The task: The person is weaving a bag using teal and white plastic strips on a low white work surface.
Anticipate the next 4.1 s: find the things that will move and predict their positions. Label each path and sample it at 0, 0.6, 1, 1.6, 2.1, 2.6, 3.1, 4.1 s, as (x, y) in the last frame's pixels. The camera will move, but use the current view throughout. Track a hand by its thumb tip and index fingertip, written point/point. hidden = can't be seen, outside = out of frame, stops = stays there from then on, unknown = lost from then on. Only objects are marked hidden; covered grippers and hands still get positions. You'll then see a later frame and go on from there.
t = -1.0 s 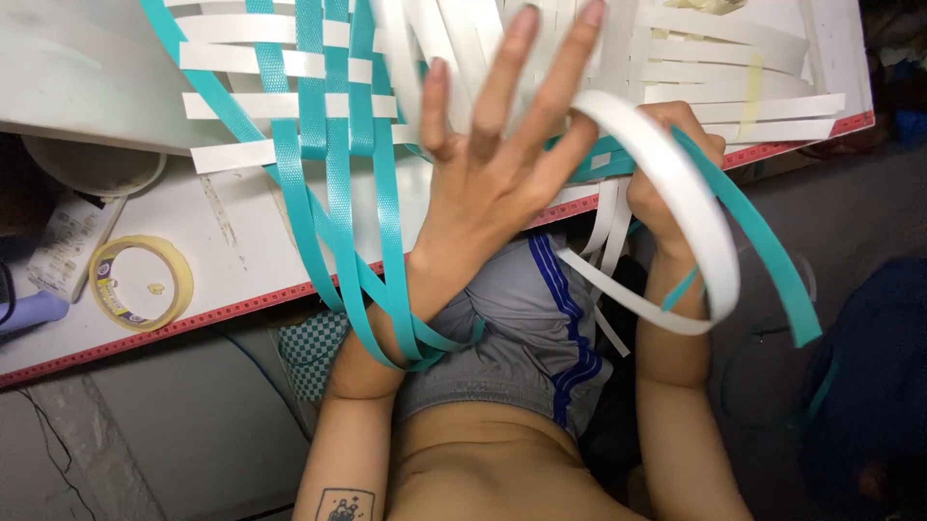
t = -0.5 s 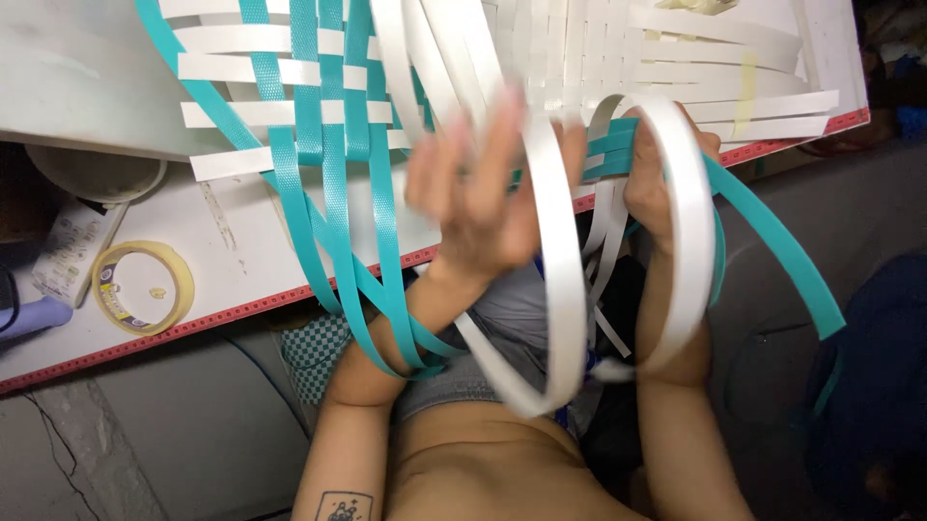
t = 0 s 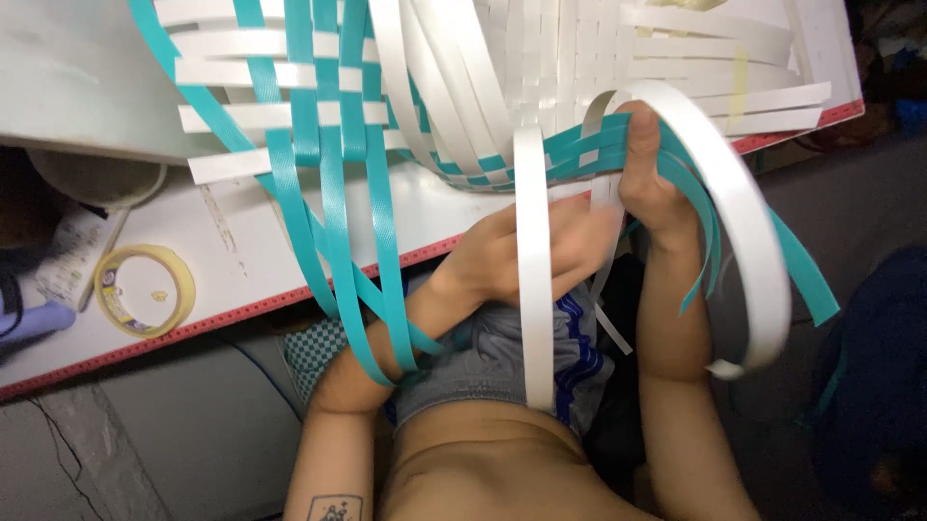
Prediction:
teal and white woven bag in progress: (485, 87) (483, 87) (488, 88) (489, 85) (472, 79) (442, 75) (418, 84) (441, 86)
left hand: (600, 229)/(610, 224) (588, 139)/(613, 115) (580, 173)/(617, 135) (520, 140)/(596, 119) (577, 181)/(590, 140) (540, 182)/(536, 175) (532, 192)/(518, 173) (519, 151)/(546, 166)
right hand: (637, 116)/(631, 167) (648, 114)/(616, 129) (649, 100)/(636, 135) (652, 89)/(610, 114) (618, 123)/(610, 114) (575, 147)/(584, 113) (576, 140)/(583, 130) (617, 148)/(612, 131)

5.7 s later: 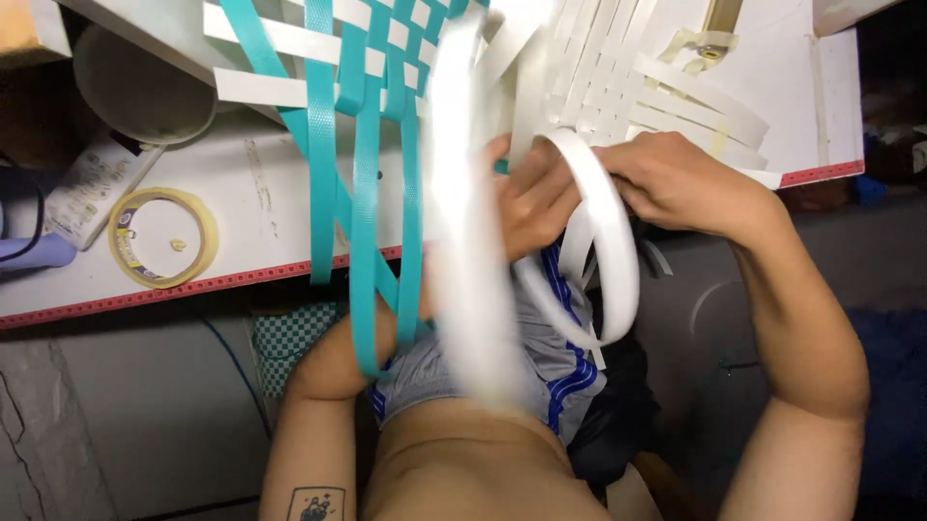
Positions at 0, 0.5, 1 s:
teal and white woven bag in progress: (507, 80) (494, 89) (480, 96)
left hand: (552, 175)/(566, 191) (567, 175)/(580, 172) (504, 174)/(400, 67)
right hand: (606, 180)/(582, 172) (591, 172)/(611, 183) (563, 156)/(584, 183)

